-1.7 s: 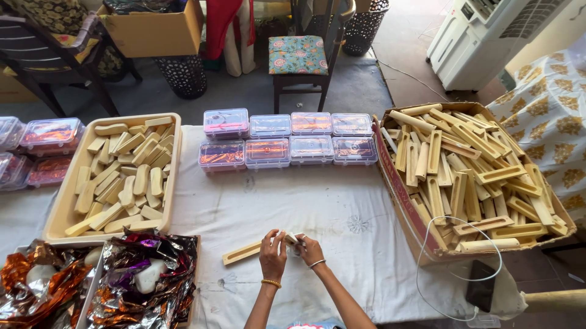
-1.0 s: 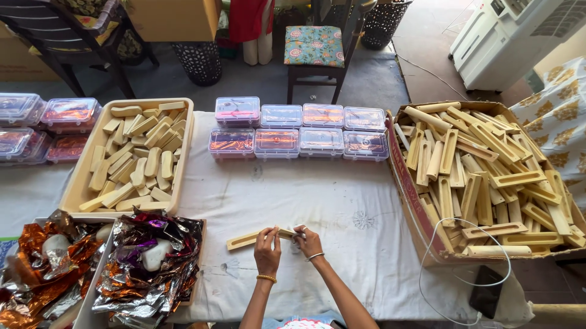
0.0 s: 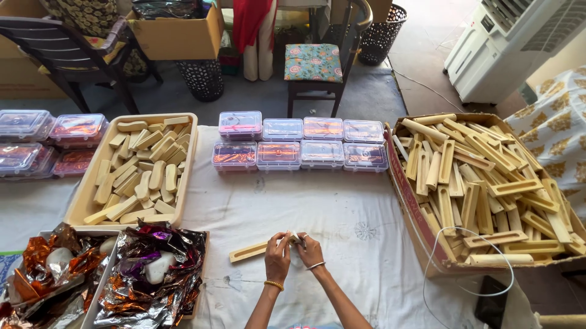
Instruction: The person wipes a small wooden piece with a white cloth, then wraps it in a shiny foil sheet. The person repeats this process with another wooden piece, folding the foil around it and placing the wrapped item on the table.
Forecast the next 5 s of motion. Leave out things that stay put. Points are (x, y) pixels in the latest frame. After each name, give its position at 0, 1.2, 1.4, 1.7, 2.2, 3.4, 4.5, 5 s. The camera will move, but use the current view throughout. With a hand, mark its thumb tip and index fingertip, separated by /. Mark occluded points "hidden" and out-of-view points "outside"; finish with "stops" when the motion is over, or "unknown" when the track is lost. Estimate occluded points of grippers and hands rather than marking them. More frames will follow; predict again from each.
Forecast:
slotted wooden piece: (290, 239) (289, 243) (271, 237) (292, 239) (295, 250) stops
white wiping cloth: (295, 239) (302, 257) (293, 257) (292, 221) (297, 239) (298, 242) (300, 246) (294, 248)
left hand: (287, 243)/(288, 231) (295, 252)/(295, 246) (279, 245)/(283, 249) (289, 240)/(297, 249) (292, 254)/(287, 257) (290, 262)/(290, 261) (285, 266)/(279, 257) (276, 267)/(269, 252)
right hand: (298, 244)/(298, 235) (299, 259)/(300, 251) (297, 252)/(306, 239) (290, 230)/(293, 219) (300, 225)/(298, 229) (292, 255)/(286, 245) (297, 253)/(290, 248) (298, 252)/(291, 250)

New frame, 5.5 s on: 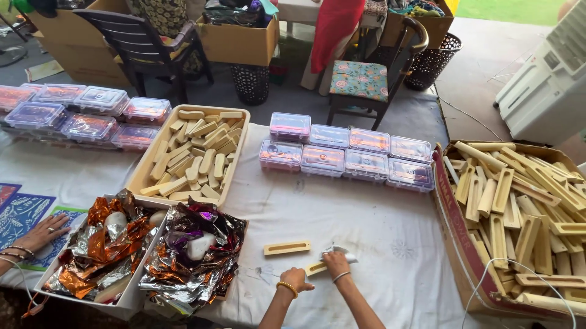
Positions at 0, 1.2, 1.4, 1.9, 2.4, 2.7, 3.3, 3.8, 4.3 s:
slotted wooden piece: (322, 266) (315, 256) (315, 255) (324, 260) (317, 255) (314, 253) (317, 254) (319, 251) (310, 249)
white wiping cloth: (341, 255) (324, 259) (325, 257) (327, 257) (327, 252) (320, 252) (326, 250) (329, 261) (310, 239)
left hand: (314, 290)/(301, 280) (320, 259)/(316, 253) (315, 255)/(306, 237) (322, 259)/(323, 247) (320, 255)/(321, 244) (253, 256)/(197, 223) (328, 262)/(333, 249) (315, 253)/(314, 236) (309, 251)/(308, 240)
right hand: (325, 259)/(324, 258) (329, 263)/(330, 252) (327, 261)/(329, 252) (328, 261)/(329, 252) (325, 254)/(328, 244) (321, 257)/(322, 245) (326, 259)/(330, 248) (327, 257)/(325, 247) (315, 248)/(313, 234)

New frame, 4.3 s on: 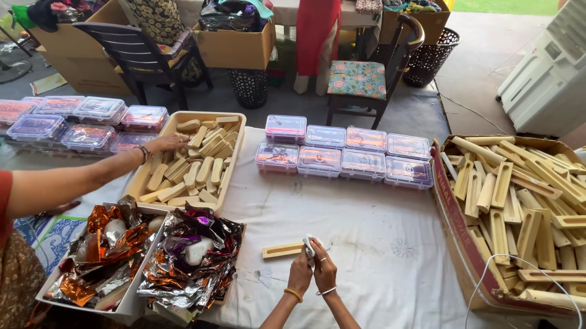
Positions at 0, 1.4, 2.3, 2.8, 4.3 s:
slotted wooden piece: (310, 255) (315, 252) (306, 250) (316, 255) (311, 269)
white wiping cloth: (309, 245) (325, 263) (327, 255) (317, 237) (324, 254)
left hand: (310, 257)/(309, 246) (310, 250)/(308, 233) (308, 250)/(310, 250) (314, 262)/(311, 255) (299, 270)/(308, 273)
right hand: (315, 254)/(312, 240) (323, 261)/(322, 252) (335, 255)/(336, 245) (318, 231)/(321, 231) (312, 266)/(316, 250)

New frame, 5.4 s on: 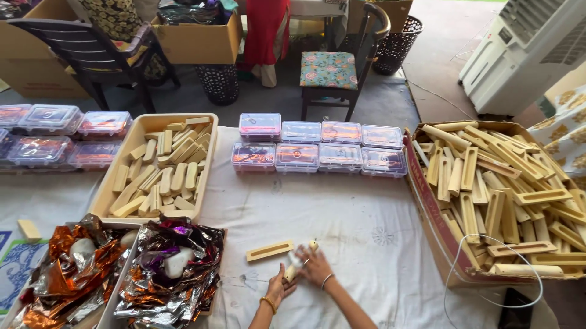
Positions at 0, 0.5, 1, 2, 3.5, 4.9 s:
slotted wooden piece: (300, 260) (296, 261) (296, 264) (304, 251) (311, 250) (315, 253)
white wiping cloth: (299, 259) (281, 282) (300, 255) (310, 244) (325, 229) (307, 258)
left hand: (282, 262)/(294, 269) (266, 264)/(286, 266) (276, 264)/(293, 266) (302, 261)/(298, 251) (297, 256)/(305, 257) (300, 264)/(302, 265)
right hand: (296, 270)/(294, 251) (280, 286)/(275, 271) (296, 267)/(298, 248) (300, 251)/(311, 236) (331, 212)/(325, 222) (314, 238)/(309, 246)

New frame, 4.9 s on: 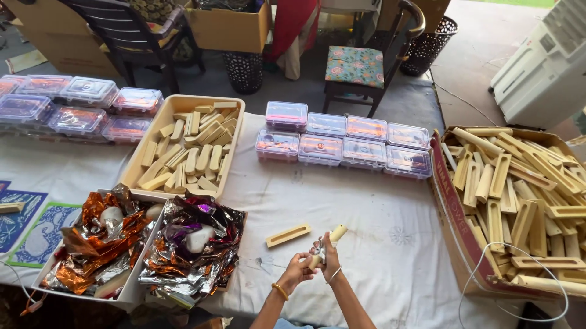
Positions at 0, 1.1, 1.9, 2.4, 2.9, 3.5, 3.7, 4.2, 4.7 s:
slotted wooden piece: (327, 246) (317, 225) (320, 227) (317, 230) (315, 234) (304, 249) (300, 248) (325, 248) (296, 244)
white wiping cloth: (318, 249) (316, 244) (318, 234) (317, 241) (315, 248) (312, 255) (312, 258) (369, 243) (385, 249)
left hand: (310, 255)/(312, 256) (313, 251)/(314, 252) (317, 252)/(318, 261) (320, 256)/(320, 258) (320, 260)/(317, 263) (310, 248)/(311, 240) (290, 237)/(292, 228) (308, 254)/(309, 249) (276, 247)/(252, 228)
right hand: (327, 231)/(321, 239) (319, 237)/(317, 236) (318, 237)/(321, 226) (322, 240)/(317, 227) (319, 245)/(316, 240) (313, 260)/(315, 249) (314, 261)/(312, 255) (369, 250)/(380, 241) (296, 258)/(302, 245)

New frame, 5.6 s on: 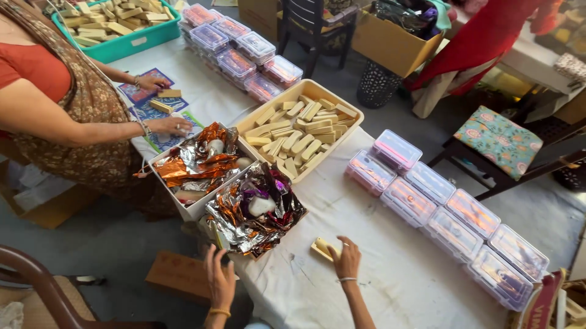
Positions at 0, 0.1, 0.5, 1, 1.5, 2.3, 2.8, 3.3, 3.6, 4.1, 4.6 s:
slotted wooden piece: (328, 248) (336, 257) (333, 255) (333, 255) (333, 255) (333, 255) (333, 255) (331, 258) (354, 276) (392, 279) (352, 266)
slotted wooden piece: (323, 252) (323, 252) (323, 252) (323, 252) (323, 252) (323, 252) (323, 252) (328, 261) (348, 275) (392, 269) (348, 268)
orange and silver foil sheet: hidden hidden hidden (222, 197) (215, 168) (310, 261) (298, 263) (301, 252) (319, 253) (343, 271) (341, 272)
left hand: (232, 261)/(225, 249) (221, 246)/(218, 238) (227, 204)/(218, 200) (213, 188)/(211, 194) (198, 170)/(201, 168) (305, 244)/(302, 234) (283, 256)/(281, 254) (287, 261)/(286, 241) (315, 259)/(317, 240) (346, 297)/(351, 279) (344, 306)/(350, 282)
right hand: (328, 246)/(338, 236) (309, 237)/(316, 231) (231, 213)/(237, 201) (235, 202)/(246, 199) (243, 199)/(252, 191) (337, 245)/(336, 249) (355, 261)/(360, 260) (333, 268)/(338, 255) (349, 291)/(361, 284) (380, 277)/(399, 279) (347, 273)/(354, 261)

